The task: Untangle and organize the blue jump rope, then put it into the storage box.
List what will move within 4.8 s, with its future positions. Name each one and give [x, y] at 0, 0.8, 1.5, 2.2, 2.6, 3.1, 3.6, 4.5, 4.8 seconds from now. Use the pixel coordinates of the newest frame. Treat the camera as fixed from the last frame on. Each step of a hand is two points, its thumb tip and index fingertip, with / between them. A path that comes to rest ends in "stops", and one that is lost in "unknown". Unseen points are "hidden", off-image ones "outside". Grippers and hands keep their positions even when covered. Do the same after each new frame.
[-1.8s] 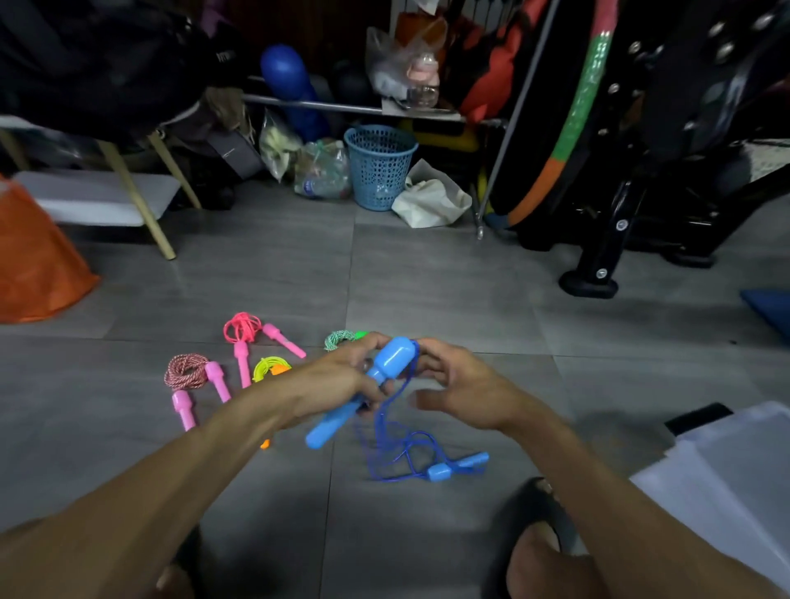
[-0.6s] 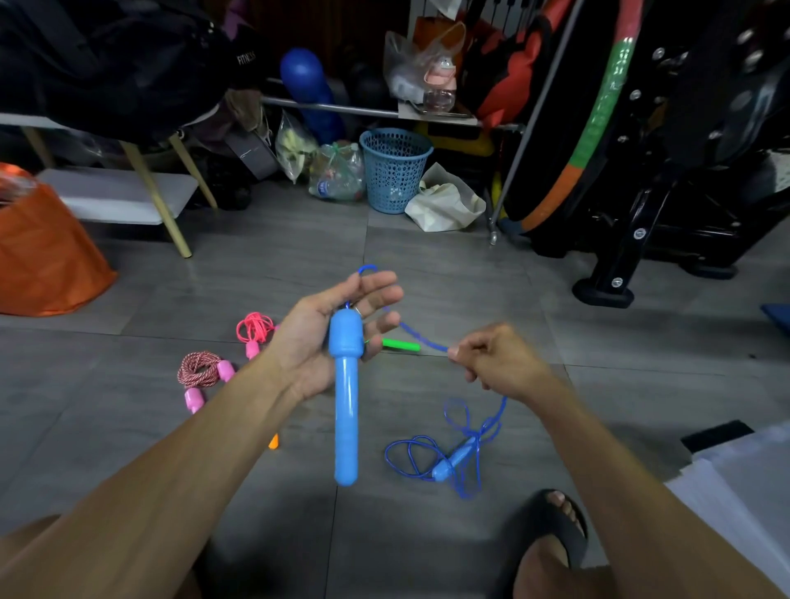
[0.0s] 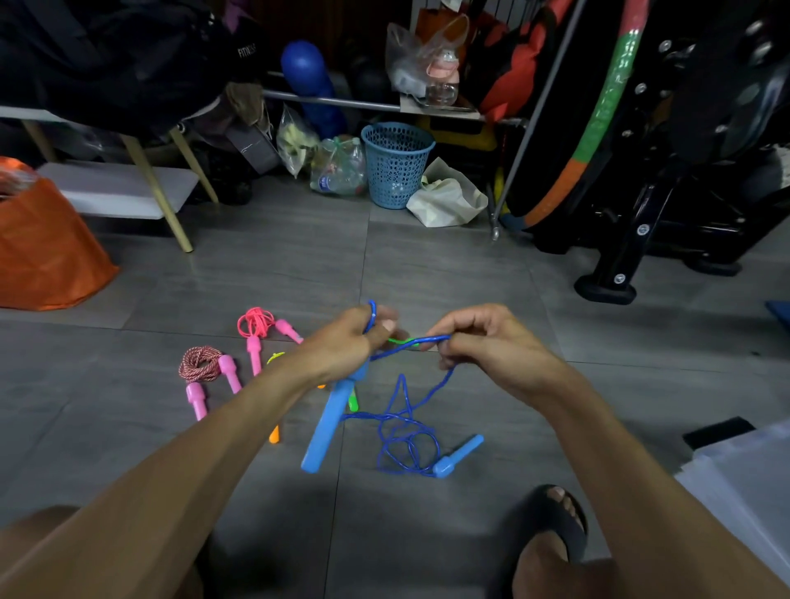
blue jump rope: [389, 408] [396, 373] [390, 399] [382, 382] [374, 389] [394, 393] [376, 370] [391, 363] [371, 338]
left hand: [388, 325]/[400, 325] [345, 271]/[370, 261] [385, 368]/[398, 367] [387, 325]/[387, 352] [382, 298]/[388, 323] [420, 340]/[444, 350] [374, 296]/[380, 269] [422, 306]/[446, 304] [400, 304]/[391, 237]
right hand: [436, 348]/[419, 343] [463, 351]/[462, 351] [412, 349]/[416, 348] [497, 376]/[493, 375] [436, 380]/[431, 377] [440, 332]/[440, 346] [394, 390]/[386, 380] [438, 329]/[443, 329] [439, 345]/[445, 340]

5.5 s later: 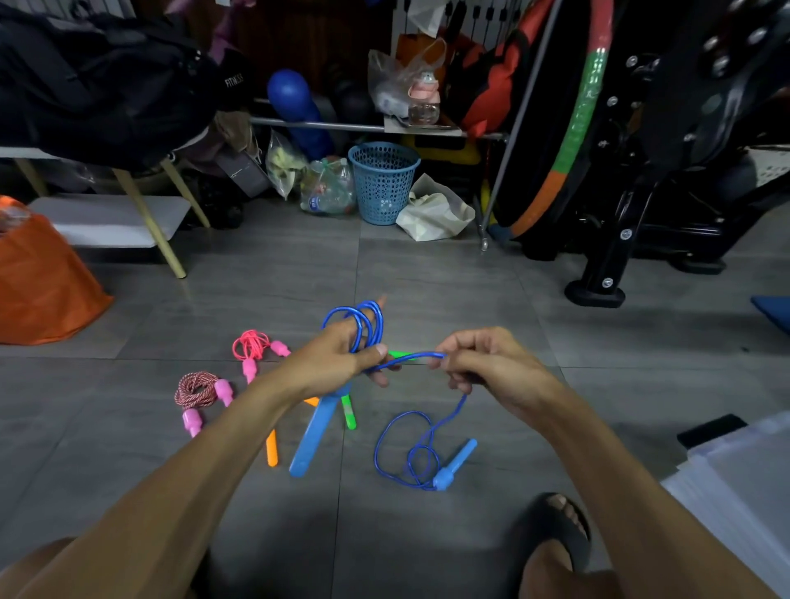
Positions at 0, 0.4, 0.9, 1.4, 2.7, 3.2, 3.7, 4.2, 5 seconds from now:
blue jump rope: [368, 364] [396, 399] [337, 344] [367, 350] [359, 351] [353, 352] [391, 380] [338, 340] [380, 371]
left hand: [387, 348]/[389, 311] [434, 390]/[454, 394] [337, 279]/[352, 258] [390, 354]/[386, 357] [374, 303]/[381, 277] [380, 325]/[391, 327] [426, 349]/[456, 372] [326, 275]/[346, 264] [421, 392]/[418, 370]
right hand: [439, 364]/[428, 369] [421, 328]/[424, 329] [427, 353]/[432, 346] [397, 393]/[388, 386] [394, 377]/[409, 392] [431, 367]/[429, 374] [424, 321]/[438, 331] [443, 365]/[437, 359] [440, 354]/[439, 354]

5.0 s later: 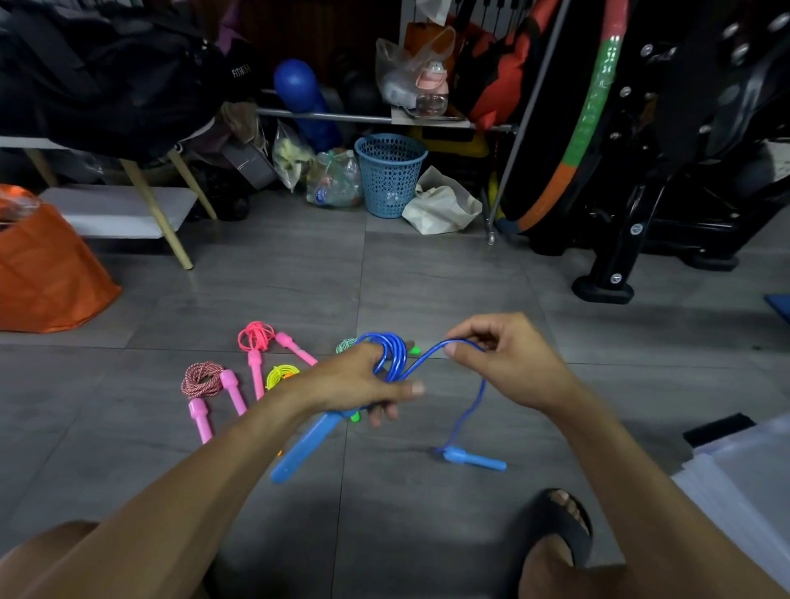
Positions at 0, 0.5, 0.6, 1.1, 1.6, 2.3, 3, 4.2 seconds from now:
blue jump rope: [383, 364] [359, 342] [351, 335] [367, 341] [380, 375] [354, 335] [376, 358] [420, 396]
left hand: [423, 386]/[420, 363] [371, 300]/[405, 293] [353, 283]/[388, 270] [401, 329]/[392, 292] [416, 395]/[418, 392] [365, 312]/[386, 274] [395, 412]/[404, 380] [403, 409]/[406, 374]
right hand: [443, 348]/[442, 347] [450, 363]/[453, 353] [447, 363]/[454, 358] [384, 405]/[387, 411] [453, 339]/[449, 329] [436, 356]/[435, 359] [423, 381]/[411, 385] [412, 382]/[427, 391]

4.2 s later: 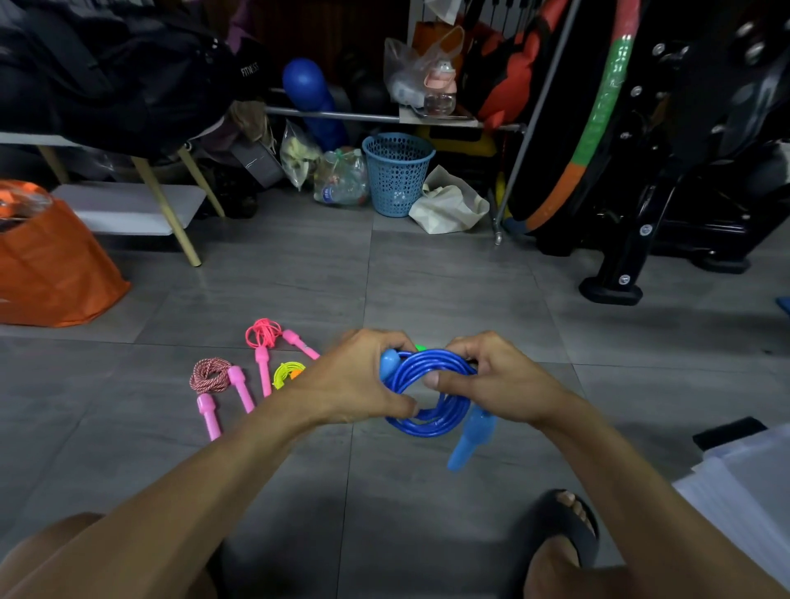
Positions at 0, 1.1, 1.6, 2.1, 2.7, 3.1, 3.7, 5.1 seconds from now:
blue jump rope: [430, 393] [421, 403] [431, 393] [419, 373] [420, 355] [400, 345] [394, 365] [411, 338]
left hand: [413, 405]/[416, 371] [404, 402]/[410, 384] [413, 392]/[412, 372] [400, 365]/[402, 350] [403, 358]/[399, 338] [381, 347]/[379, 339] [378, 362]/[372, 349] [399, 341]/[391, 339]
right hand: [422, 378]/[437, 388] [458, 318]/[456, 309] [483, 311]/[477, 307] [443, 327]/[428, 344] [423, 374]/[434, 333] [417, 356]/[438, 348] [475, 350]/[464, 331] [501, 315]/[506, 297]

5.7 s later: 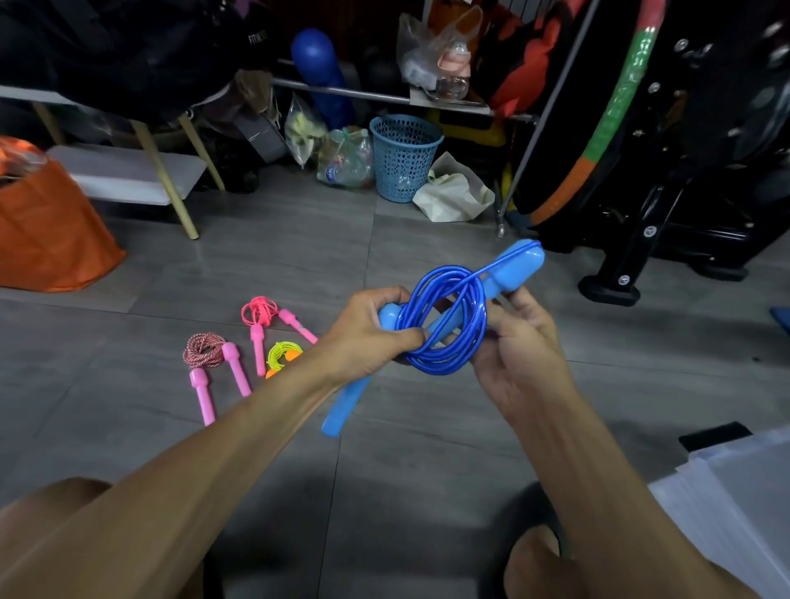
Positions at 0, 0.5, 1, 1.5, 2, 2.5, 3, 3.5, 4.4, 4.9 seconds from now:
blue jump rope: [439, 321] [430, 325] [439, 339] [442, 329] [443, 331] [443, 330] [450, 330] [433, 316] [428, 327] [418, 329]
left hand: [422, 337]/[424, 325] [420, 338]/[407, 325] [420, 354]/[415, 351] [410, 353]/[421, 354] [423, 358]/[433, 348] [433, 364]/[442, 342] [437, 350]/[444, 331] [433, 333]/[431, 323] [423, 326]/[424, 326] [402, 313]/[397, 317]
right hand: [459, 308]/[469, 279] [427, 321]/[426, 323] [440, 333]/[425, 334] [446, 314]/[424, 321] [451, 317]/[425, 327] [448, 317]/[414, 325] [456, 319]/[425, 320] [454, 322]/[478, 312] [498, 380]/[484, 352] [488, 352]/[494, 356]

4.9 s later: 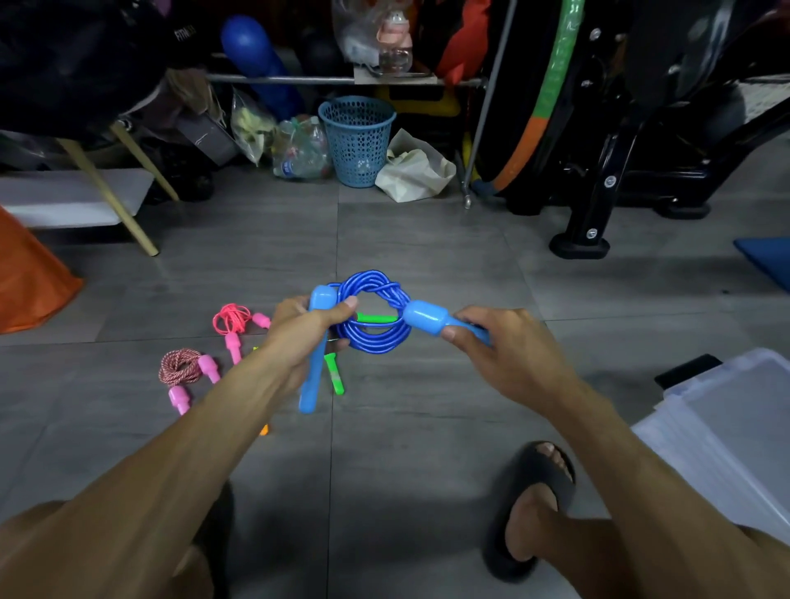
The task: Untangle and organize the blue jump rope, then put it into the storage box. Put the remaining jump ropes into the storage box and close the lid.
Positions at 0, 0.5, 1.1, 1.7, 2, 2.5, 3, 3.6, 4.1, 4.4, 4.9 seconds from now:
blue jump rope: [372, 312] [437, 327] [560, 355] outside outside [707, 476] [699, 469] hidden hidden hidden hidden
clear plastic storage box: [726, 438] [726, 438] [726, 438] [726, 438] outside outside [761, 406] [651, 395] [651, 395] hidden hidden
green jump rope: [343, 343] [343, 343] [343, 343] [343, 343] [343, 343] [343, 343] [343, 343] [343, 343] [343, 343] [343, 343] [286, 306]
yellow jump rope with orange handles: [262, 420] [262, 420] [262, 420] [262, 420] [262, 420] [262, 420] [262, 420] [262, 420] [262, 420] [262, 420] [257, 323]
left hand: [357, 299]/[353, 304] [429, 318]/[424, 321] [533, 359]/[519, 346] [777, 465]/[758, 434] [761, 489]/[712, 461] [679, 458]/[646, 445] [645, 436]/[627, 423] [487, 371]/[481, 358] [333, 347]/[328, 352] [315, 349]/[312, 353] [285, 347]/[282, 352]
right hand: [445, 325]/[454, 328] [472, 354]/[472, 310] [569, 322]/[564, 336] outside outside [733, 470]/[730, 481] [690, 425]/[690, 431] [537, 337]/[541, 327] [365, 291]/[369, 278] [329, 302]/[333, 289] [309, 319]/[319, 315]

